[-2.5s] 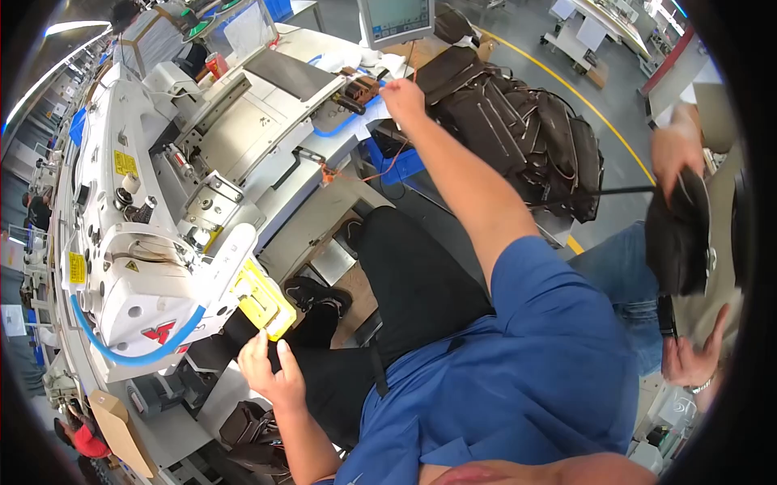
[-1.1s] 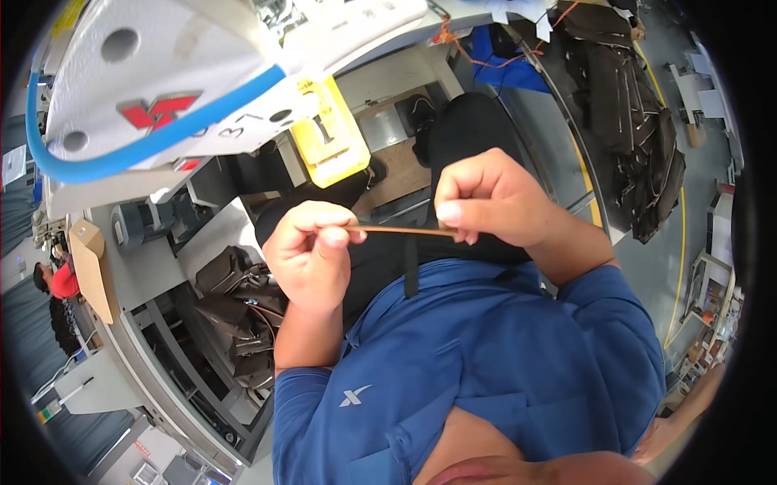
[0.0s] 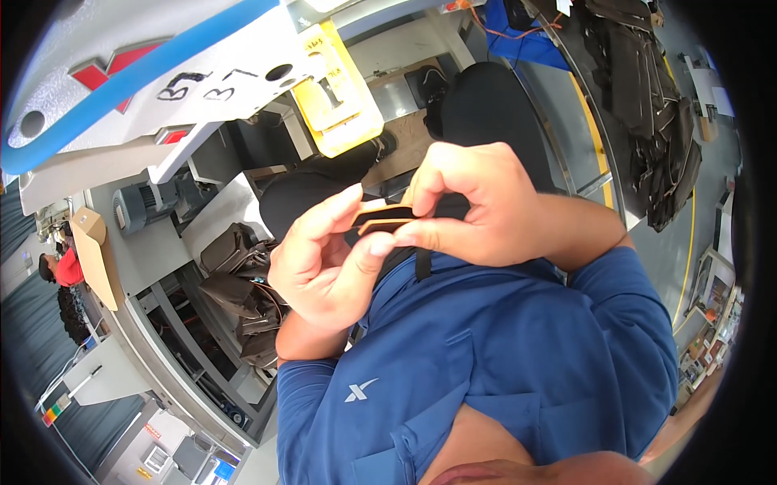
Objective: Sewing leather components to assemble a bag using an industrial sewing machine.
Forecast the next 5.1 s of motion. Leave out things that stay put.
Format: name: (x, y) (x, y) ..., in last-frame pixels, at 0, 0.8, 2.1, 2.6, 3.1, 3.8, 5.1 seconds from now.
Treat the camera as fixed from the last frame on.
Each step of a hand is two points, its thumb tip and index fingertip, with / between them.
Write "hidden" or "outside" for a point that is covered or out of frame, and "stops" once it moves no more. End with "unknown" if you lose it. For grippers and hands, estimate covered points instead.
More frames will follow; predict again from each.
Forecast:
small brown leather strip: (381, 218) (390, 235) (337, 86) (328, 92) (324, 83) (318, 70) (312, 58)
left hand: (395, 248)/(352, 184) (369, 243)/(360, 214) (354, 145)/(332, 120) (355, 138)/(335, 105) (368, 133)/(346, 101) (364, 142)/(337, 104) (357, 150)/(336, 110)
right hand: (406, 241)/(425, 209) (411, 268)/(436, 241) (340, 48)/(348, 54) (325, 70)/(341, 54) (326, 72)/(335, 62) outside outside

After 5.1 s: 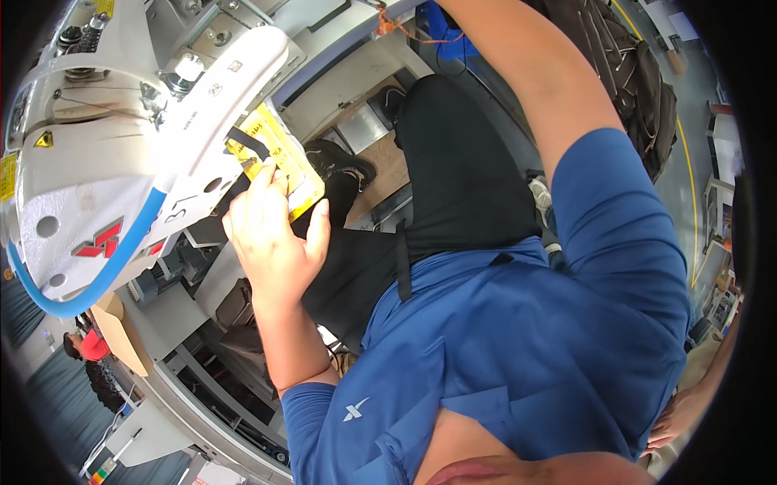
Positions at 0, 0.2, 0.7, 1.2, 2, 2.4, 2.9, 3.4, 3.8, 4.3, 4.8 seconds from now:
small brown leather strip: (248, 143) (249, 143) (250, 140) (253, 146) (255, 148) (254, 148) (268, 170) stops
dark brown leather zip bag: (581, 43) (581, 43) (581, 43) (581, 43) (581, 43) (581, 35) (543, 65) (360, 256) (295, 316) (325, 288) (321, 257)
left hand: (314, 207)/(284, 180) (314, 207)/(283, 179) (314, 207)/(283, 180) (317, 206)/(283, 180) (311, 203)/(280, 176) (309, 204)/(279, 176) (345, 231)/(300, 209) (447, 344)/(452, 315) (248, 321)/(244, 324) (283, 289)/(296, 255) (299, 295)/(311, 232)
right hand: outside outside (221, 115)/(209, 113) (237, 117)/(214, 110) (490, 4)/(503, 1) (563, 46)/(597, 43) (561, 47)/(552, 49) (374, 268)/(403, 267) (366, 275)/(348, 236) (369, 289)/(336, 262) (362, 265)/(350, 227)

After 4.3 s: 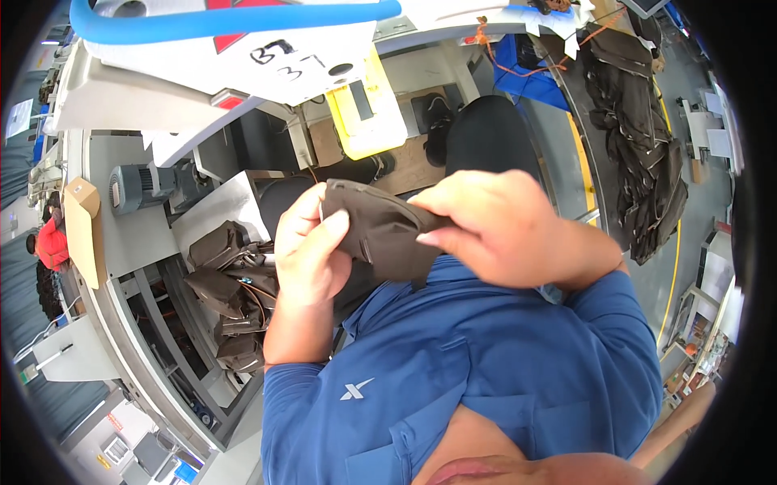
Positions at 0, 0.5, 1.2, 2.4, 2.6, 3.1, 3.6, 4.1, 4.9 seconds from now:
dark brown leather zip bag: (381, 230) (394, 196) (421, 209) (471, 285) (437, 241) (410, 251) (388, 196) (376, 155) (371, 156)
left hand: (332, 219)/(353, 191) (357, 227)/(382, 172) (405, 240)/(424, 183) (418, 322)/(456, 293) (387, 231)/(381, 228) (394, 250)/(370, 222) (344, 153)/(343, 162) (326, 106)/(327, 94) (313, 123)/(306, 106)
right hand: (430, 244)/(415, 203) (427, 220)/(448, 172) (444, 222)/(454, 144) (445, 271)/(433, 238) (445, 210)/(453, 184) (440, 223)/(436, 208) (403, 144)/(411, 145) (390, 86)/(404, 100) (399, 89)/(383, 78)

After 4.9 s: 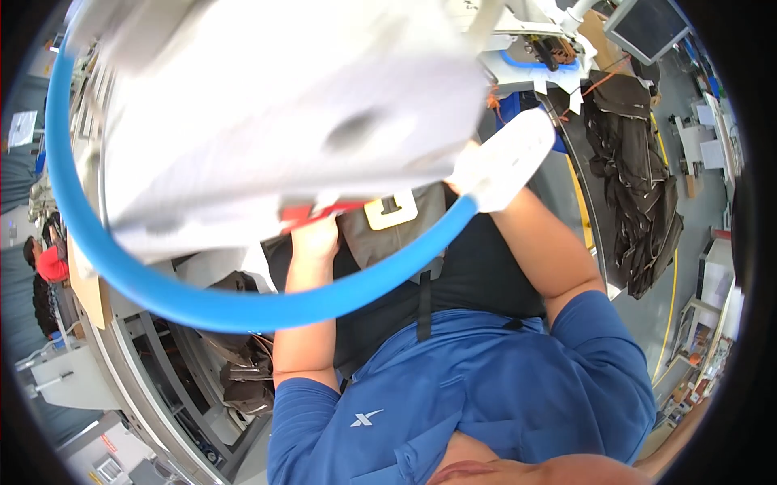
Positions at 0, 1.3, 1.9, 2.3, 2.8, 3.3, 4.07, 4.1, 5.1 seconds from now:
dark brown leather zip bag: (388, 233) (410, 243) (410, 243) (412, 244) (410, 244) (407, 248) (407, 251) (407, 251) (400, 235)
left hand: (329, 195)/(321, 175) (339, 203)/(340, 207) (333, 209)/(338, 213) (333, 203)/(338, 210) (331, 201)/(336, 210) (332, 207)/(330, 212) (330, 217)/(324, 225) (330, 217)/(323, 225) (384, 251)/(367, 282)
right hand: (416, 166)/(400, 153) (403, 186)/(406, 185) (403, 185)/(411, 185) (404, 186)/(408, 187) (405, 184)/(411, 185) (405, 185)/(414, 187) (403, 183)/(408, 183) (402, 182)/(407, 182) (423, 225)/(447, 240)

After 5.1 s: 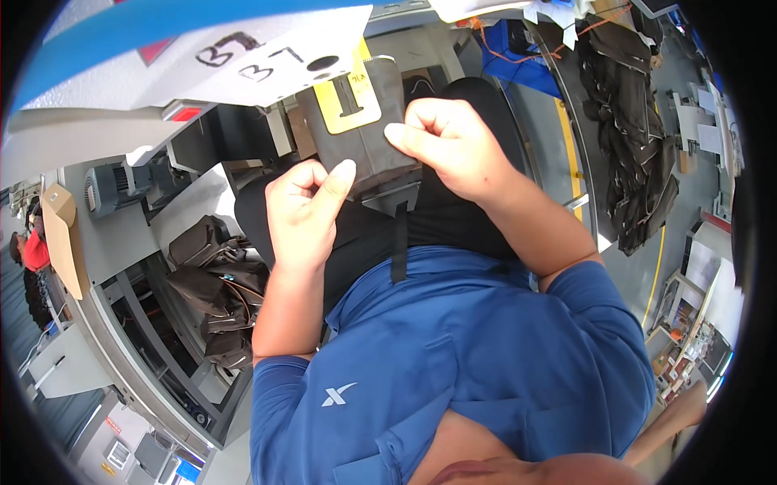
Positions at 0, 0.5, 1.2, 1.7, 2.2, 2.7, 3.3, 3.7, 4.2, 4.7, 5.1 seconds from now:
dark brown leather zip bag: (364, 145) (367, 145) (383, 172) (408, 137) (498, 78) (499, 86) (421, 158) hidden hidden hidden hidden
left hand: (347, 164)/(328, 202) (350, 169)/(330, 201) (302, 210)/(349, 169) (304, 175)/(318, 137) (327, 147)/(336, 130) (317, 144)/(319, 126) (338, 142)/(307, 134) (317, 134)/(322, 115) (307, 142)/(298, 120) (310, 132)/(316, 122) (274, 126)/(284, 108)
right hand: (391, 133)/(422, 153) (388, 114)/(410, 139) (426, 180)/(396, 158) (388, 187)/(371, 195) (438, 104)/(410, 85) (426, 110)/(413, 110) (365, 201)/(342, 156) (415, 110)/(393, 90) (401, 120)/(416, 110) (397, 125)/(405, 113) (398, 117)/(409, 111)

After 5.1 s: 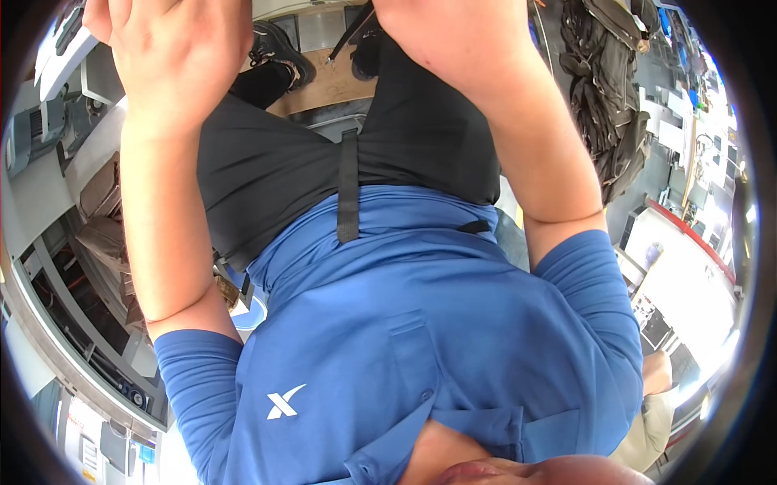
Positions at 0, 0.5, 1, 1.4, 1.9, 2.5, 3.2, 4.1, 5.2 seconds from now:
dark brown leather zip bag: hidden outside outside outside (323, 7) outside outside outside outside
left hand: outside outside outside outside (156, 63)/(159, 42) (279, 64)/(258, 6) (286, 41)/(275, 22) (296, 51)/(282, 40) (297, 53)/(283, 42)
right hand: outside outside outside outside outside (377, 32)/outside outside/(384, 12) (331, 44)/outside outside

